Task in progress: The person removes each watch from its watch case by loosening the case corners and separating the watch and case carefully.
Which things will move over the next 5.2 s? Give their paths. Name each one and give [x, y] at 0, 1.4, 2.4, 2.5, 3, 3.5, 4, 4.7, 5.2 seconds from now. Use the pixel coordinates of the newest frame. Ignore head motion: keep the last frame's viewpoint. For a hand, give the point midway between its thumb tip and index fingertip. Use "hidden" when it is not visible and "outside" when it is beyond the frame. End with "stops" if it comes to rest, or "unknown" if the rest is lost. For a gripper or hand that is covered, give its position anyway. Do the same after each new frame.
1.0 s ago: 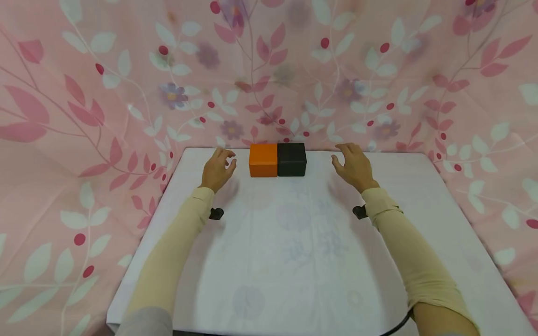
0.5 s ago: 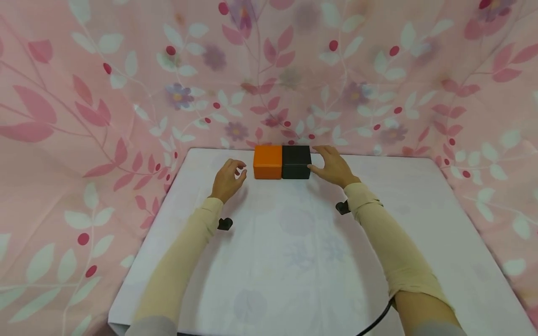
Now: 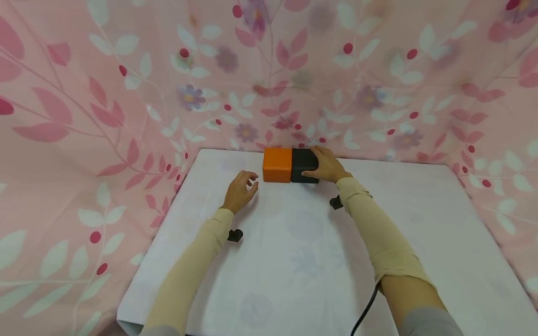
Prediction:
black watch case: [304, 165] [308, 174] [311, 193] stops
left hand: [255, 181] [260, 191] [276, 199] [278, 201] [292, 200] [298, 197] unknown
right hand: [305, 160] [312, 172] [314, 191] [314, 193] [314, 194] [314, 194] [314, 194] [314, 191] [314, 186]

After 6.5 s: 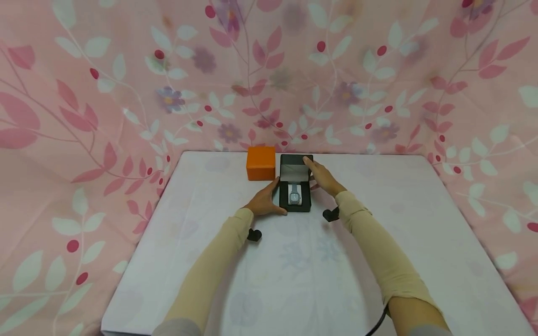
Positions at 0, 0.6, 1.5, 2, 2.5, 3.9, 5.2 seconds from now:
right hand: [305, 159] [308, 166] [294, 192] [294, 194] stops

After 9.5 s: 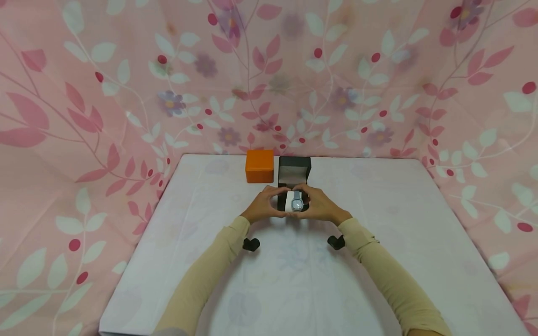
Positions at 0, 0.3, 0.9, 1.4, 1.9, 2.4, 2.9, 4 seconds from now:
blue-gray wristwatch: [298, 203] [296, 203] [298, 204] [301, 202] [304, 202] [321, 197] [339, 195] [342, 199]
right hand: [290, 203] [289, 204] [291, 205] [297, 206] [300, 205] [318, 200] [335, 199] [339, 202]

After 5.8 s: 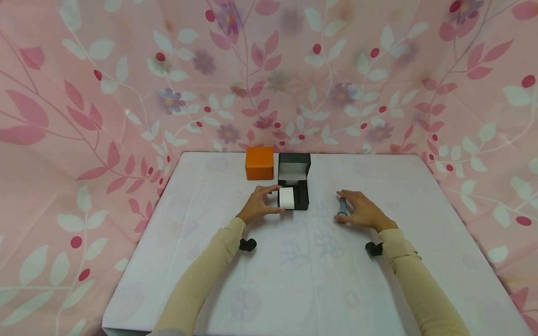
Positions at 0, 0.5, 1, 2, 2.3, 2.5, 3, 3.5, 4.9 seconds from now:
left hand: [281, 198] [286, 191] [288, 191] [289, 192] [282, 191] [274, 183] [262, 163] [259, 159] [251, 164]

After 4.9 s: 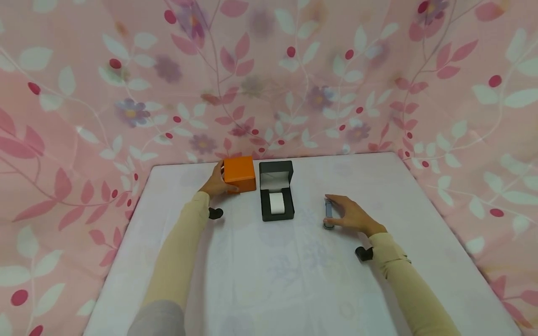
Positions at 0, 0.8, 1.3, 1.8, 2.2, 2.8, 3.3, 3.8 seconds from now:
orange watch case: [240, 175] [236, 190] [235, 205] stops
left hand: [230, 173] [227, 188] [225, 203] [225, 203] [225, 205] stops

